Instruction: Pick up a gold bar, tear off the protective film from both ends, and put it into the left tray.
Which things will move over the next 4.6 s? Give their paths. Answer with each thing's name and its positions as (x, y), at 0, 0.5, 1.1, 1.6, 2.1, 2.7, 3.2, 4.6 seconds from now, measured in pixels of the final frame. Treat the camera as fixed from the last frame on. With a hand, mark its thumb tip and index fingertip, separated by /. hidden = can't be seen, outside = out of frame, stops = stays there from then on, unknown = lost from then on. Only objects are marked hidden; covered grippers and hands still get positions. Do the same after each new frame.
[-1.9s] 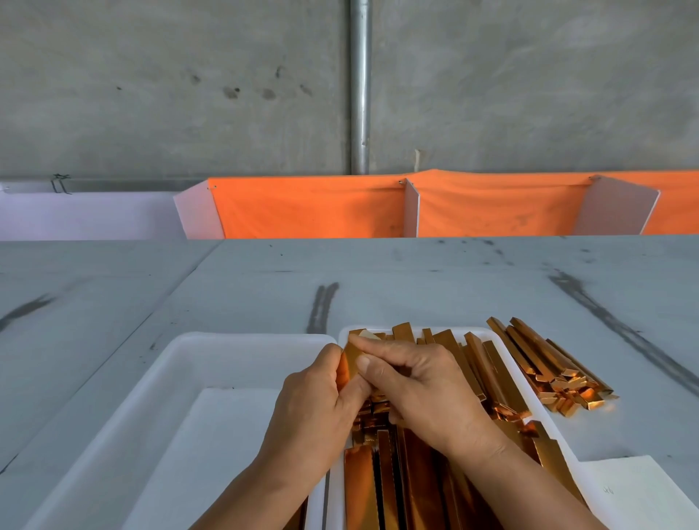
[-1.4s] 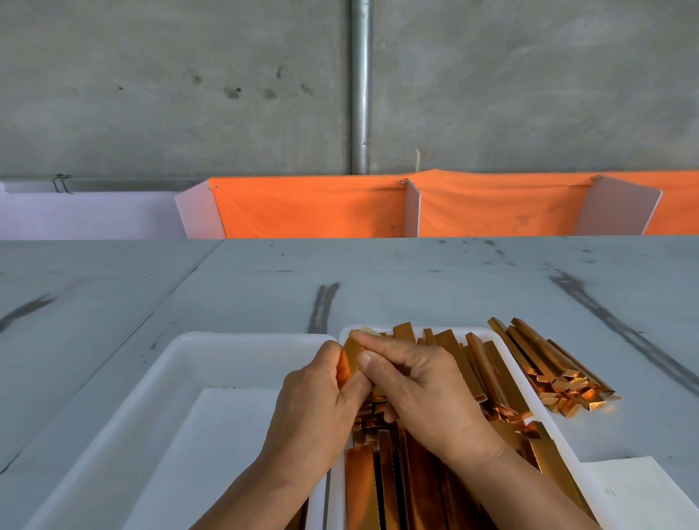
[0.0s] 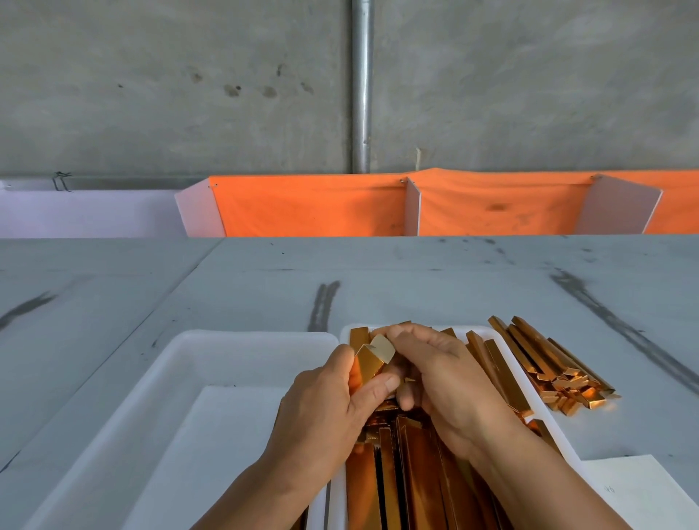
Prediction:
left hand: (399, 381)/(359, 382) (402, 385)/(365, 374) (413, 395)/(369, 388) (412, 391)/(371, 390) (412, 397)/(372, 387) (405, 391)/(365, 377) (391, 386)/(363, 366) (395, 370)/(386, 337)
right hand: (389, 326)/(366, 342) (370, 340)/(365, 347) (375, 346)/(380, 356) (375, 347)/(381, 355) (380, 349)/(380, 356) (379, 347)/(374, 355) (368, 353)/(362, 351) (375, 338)/(369, 341)

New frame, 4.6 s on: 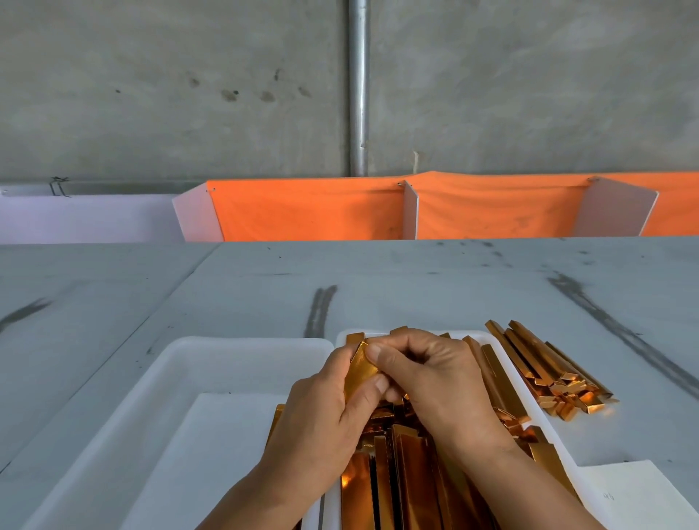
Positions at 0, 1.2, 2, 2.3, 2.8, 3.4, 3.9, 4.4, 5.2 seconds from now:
gold bar-shaped box: (359, 373) (330, 373) (436, 290) (475, 327) (493, 485) (498, 508) stops
gold bar-shaped box: hidden hidden hidden hidden hidden (338, 445) (345, 449) (345, 418) (340, 419)
left hand: (389, 378)/(381, 343) (329, 333)/(348, 319) (304, 443)/(277, 443) (284, 449)/(274, 440) (265, 387)/(256, 411) (371, 394)/(391, 395) (386, 385)/(407, 430) (374, 355)/(399, 391) (365, 355)/(392, 384)
right hand: (370, 345)/(364, 348) (342, 369)/(347, 342) (443, 290)/(447, 277) (482, 319)/(481, 306) (482, 453)/(488, 432) (396, 378)/(378, 350) (401, 372)/(394, 358) (388, 353)/(388, 349) (381, 358)/(368, 327)

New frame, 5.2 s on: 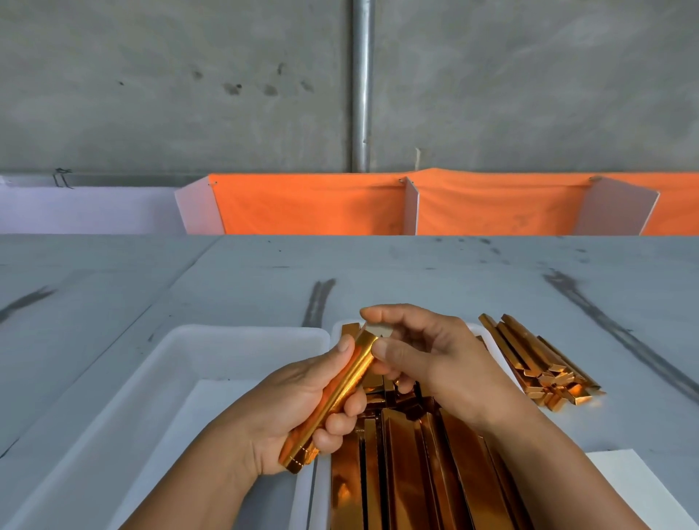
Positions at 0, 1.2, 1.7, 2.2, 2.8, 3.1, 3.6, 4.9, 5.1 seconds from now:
gold bar-shaped box: (331, 399) (363, 363) (369, 366) (370, 367) (356, 357) (358, 356) (369, 358) (380, 364) (378, 365)
left hand: (356, 339)/(382, 369) (394, 379)/(373, 352) (397, 390)/(375, 347) (398, 381)/(373, 351) (385, 367)/(363, 344) (389, 370)/(368, 319) (397, 374)/(376, 320) (409, 381)/(389, 347) (408, 382)/(389, 341)
right hand: (372, 343)/(360, 313) (381, 334)/(370, 348) (387, 334)/(382, 323) (386, 337)/(373, 336) (372, 341)/(356, 324) (371, 344)/(356, 329) (403, 317)/(385, 314) (384, 327)/(382, 343) (380, 333)/(383, 342)

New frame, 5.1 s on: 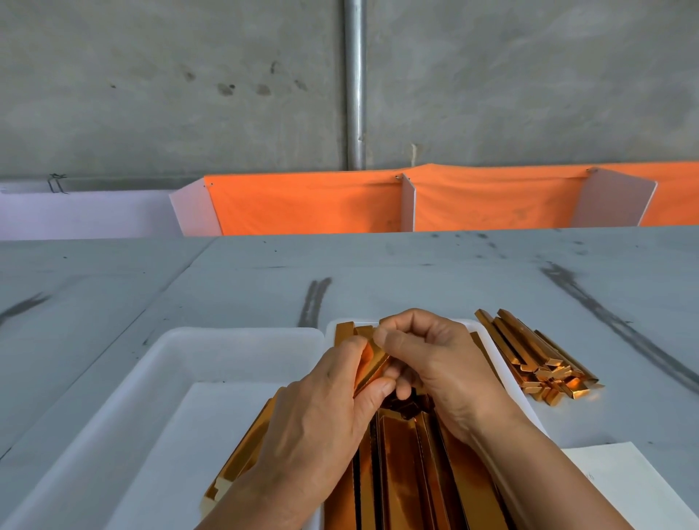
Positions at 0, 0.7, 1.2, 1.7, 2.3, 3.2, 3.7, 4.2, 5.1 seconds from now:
gold bar-shaped box: (369, 365) (372, 369) (367, 367) (371, 370) (364, 364) (361, 370) (363, 329) (311, 334) (350, 361)
left hand: (399, 382)/(380, 340) (403, 388)/(384, 345) (394, 389)/(375, 333) (395, 393)/(376, 333) (389, 380)/(365, 330) (390, 379)/(370, 332) (366, 362)/(338, 298) (350, 335)/(337, 340) (380, 383)/(338, 371)
right hand: (371, 332)/(374, 341) (376, 336)/(379, 343) (381, 343)/(373, 343) (383, 347)/(381, 350) (378, 339)/(371, 344) (365, 339)/(370, 348) (420, 303)/(409, 320) (376, 332)/(378, 352) (363, 341)/(362, 351)

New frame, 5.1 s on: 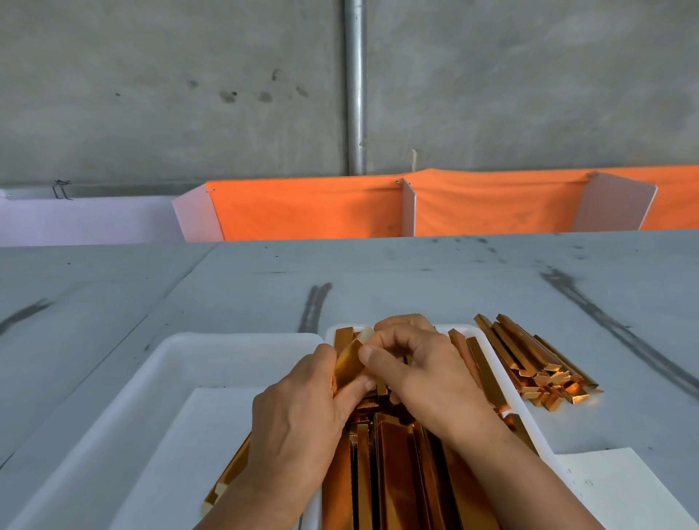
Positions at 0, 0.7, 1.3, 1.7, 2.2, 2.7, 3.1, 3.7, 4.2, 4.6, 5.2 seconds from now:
gold bar-shaped box: (348, 366) (359, 375) (355, 369) (342, 364) (356, 361) (364, 373) (367, 375) (364, 375) (365, 376) (359, 371) (351, 369)
left hand: (377, 388)/(337, 377) (390, 394)/(349, 397) (383, 387)/(345, 383) (367, 371)/(342, 376) (375, 379)/(352, 371) (395, 393)/(366, 391) (398, 396)/(366, 390) (392, 394)/(361, 389) (394, 396)/(364, 388) (388, 387)/(363, 386) (378, 381)/(350, 384)
right hand: (361, 347)/(360, 357) (384, 349)/(367, 352) (371, 341)/(356, 342) (354, 353)/(336, 334) (395, 317)/(374, 309) (367, 347)/(359, 351) (368, 350)/(373, 354) (368, 346)/(367, 354) (371, 347)/(372, 354) (372, 343)/(361, 350) (361, 353)/(360, 361)

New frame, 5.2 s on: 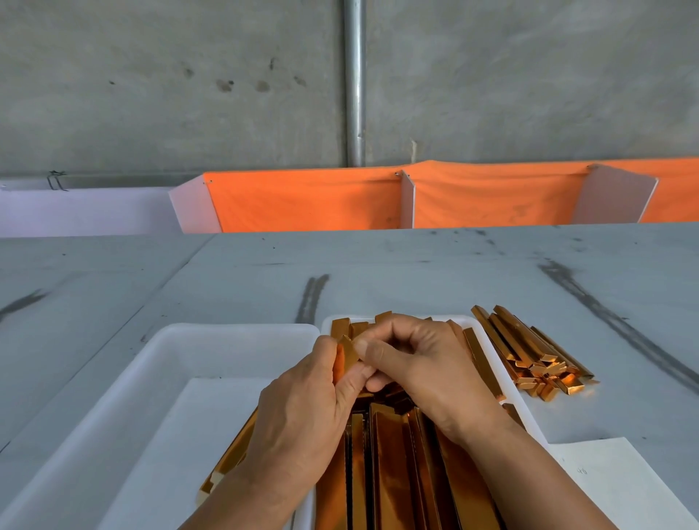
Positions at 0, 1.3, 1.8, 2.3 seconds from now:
gold bar-shaped box: (345, 358) (297, 369) (478, 394) (495, 457)
left hand: (372, 371)/(344, 373) (319, 331)/(301, 314) (297, 375)/(274, 345) (347, 413)/(306, 389)
right hand: (356, 342)/(355, 351) (292, 416)/(300, 380) (486, 417)/(487, 395) (508, 468)/(496, 452)

